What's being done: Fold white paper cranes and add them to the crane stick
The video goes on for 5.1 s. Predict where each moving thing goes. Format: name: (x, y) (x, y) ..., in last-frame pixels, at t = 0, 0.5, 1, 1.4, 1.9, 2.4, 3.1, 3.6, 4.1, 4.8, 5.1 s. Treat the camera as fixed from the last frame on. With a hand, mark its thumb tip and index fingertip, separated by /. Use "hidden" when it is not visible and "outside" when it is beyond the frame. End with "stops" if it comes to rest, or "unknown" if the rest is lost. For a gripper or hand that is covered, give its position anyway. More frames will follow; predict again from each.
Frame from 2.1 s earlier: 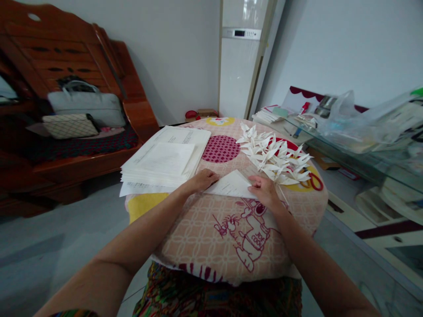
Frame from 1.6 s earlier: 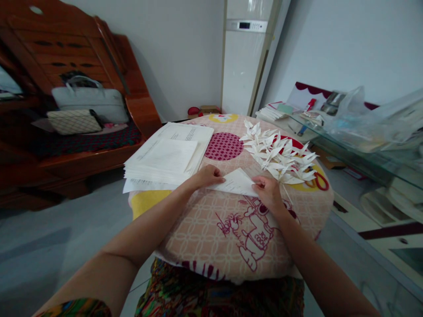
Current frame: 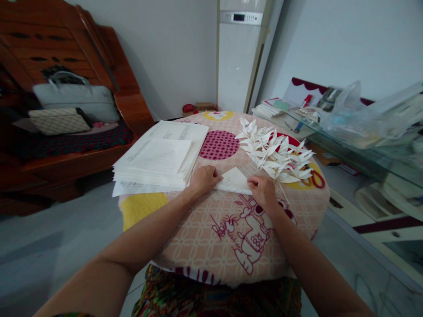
square white paper sheet: (233, 181) (237, 182) (241, 184) (242, 183) (242, 183) (241, 184) (237, 180) (242, 184) (236, 180) (229, 182) (231, 182)
left hand: (220, 178)/(215, 179) (227, 179)/(234, 178) (233, 190)/(238, 180) (233, 189)/(238, 180) (233, 189)/(238, 180) (235, 190)/(239, 180) (237, 193)/(240, 179) (237, 193)/(240, 179) (233, 191)/(239, 179) (197, 188)/(216, 182) (215, 181)/(227, 178)
right hand: (250, 183)/(245, 184) (250, 183)/(245, 183) (260, 190)/(257, 186) (270, 187)/(269, 195) (265, 191)/(269, 200) (265, 194)/(266, 199) (244, 193)/(240, 194) (273, 196)/(269, 198) (240, 190)/(239, 181) (241, 191)/(239, 181) (237, 192)/(238, 181)

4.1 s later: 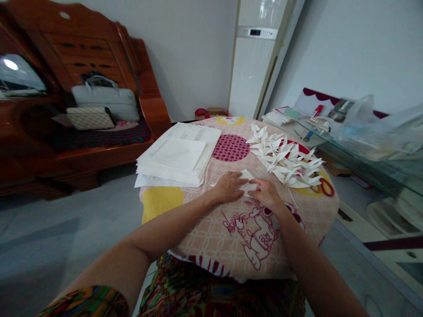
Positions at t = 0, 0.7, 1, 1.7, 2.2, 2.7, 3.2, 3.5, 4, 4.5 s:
square white paper sheet: (245, 182) (239, 184) (241, 184) (245, 186) (244, 184) (250, 183) (247, 191) (252, 185) (245, 188) (244, 200)
left hand: (243, 192)/(249, 181) (209, 187)/(226, 182) (226, 181)/(237, 179) (229, 187)/(233, 175) (227, 187)/(229, 179) (234, 181)/(233, 183) (220, 172)/(224, 153) (228, 191)/(235, 159) (230, 188)/(242, 179) (230, 202)/(244, 197)
right hand: (249, 192)/(248, 183) (250, 193)/(248, 184) (246, 193)/(247, 183) (275, 200)/(265, 190) (270, 194)/(267, 194) (266, 187)/(269, 172) (273, 187)/(273, 181) (279, 185)/(283, 178) (270, 190)/(269, 184) (267, 207)/(257, 197)

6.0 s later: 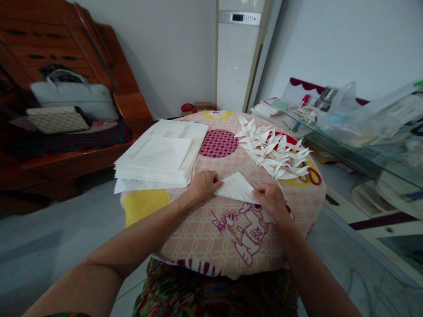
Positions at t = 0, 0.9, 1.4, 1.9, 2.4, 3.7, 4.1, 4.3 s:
left hand: (221, 182)/(216, 184) (221, 181)/(216, 183) (221, 181)/(216, 183) (227, 185)/(238, 184) (236, 196)/(239, 185) stops
right hand: (255, 191)/(256, 197) (255, 191)/(255, 195) (255, 191)/(255, 195) (256, 191)/(255, 195) (261, 196)/(259, 197) (249, 201)/(245, 202) (275, 207)/(272, 209) (263, 199)/(261, 201)

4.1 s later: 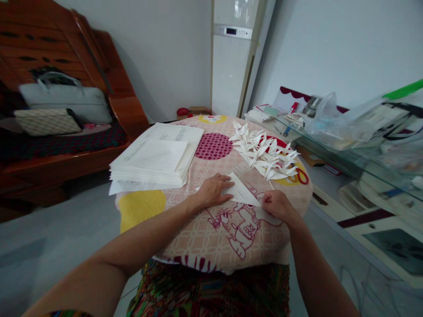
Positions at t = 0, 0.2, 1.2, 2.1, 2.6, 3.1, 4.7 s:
square white paper sheet: (237, 191) (236, 191) (227, 188) (232, 190) (232, 180) (229, 183) (229, 184)
left hand: (231, 196)/(233, 184) (231, 196)/(233, 184) (208, 194)/(218, 183) (216, 193)/(222, 179) (216, 176)/(211, 180) (217, 176)/(217, 165) unknown
right hand: (267, 206)/(264, 207) (256, 198)/(254, 200) (237, 200)/(238, 198) (244, 186)/(245, 189) (245, 185)/(246, 190) (247, 183)/(249, 185) (247, 196)/(242, 198)

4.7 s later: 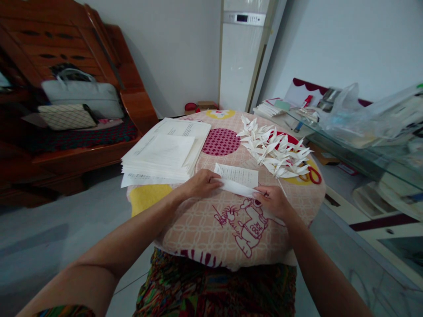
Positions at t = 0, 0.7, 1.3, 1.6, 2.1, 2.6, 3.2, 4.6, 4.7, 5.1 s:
right hand: (254, 194)/(249, 196) (251, 179)/(251, 166) (252, 180)/(249, 179) stops

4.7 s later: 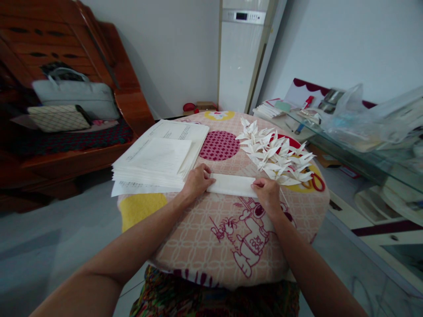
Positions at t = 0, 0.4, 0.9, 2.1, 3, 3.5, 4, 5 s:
left hand: (212, 180)/(211, 174) (212, 180)/(211, 175) (220, 183)/(228, 184) (231, 190)/(236, 182) (232, 189)/(236, 182) (231, 189)/(236, 181) (231, 192)/(236, 182) (213, 194)/(224, 182)
right hand: (253, 185)/(251, 185) (253, 185)/(251, 185) (253, 185)/(250, 185) (241, 191)/(238, 192) (240, 191)/(239, 188) (258, 198)/(254, 196) (243, 195)/(241, 195) (238, 197)/(241, 197)

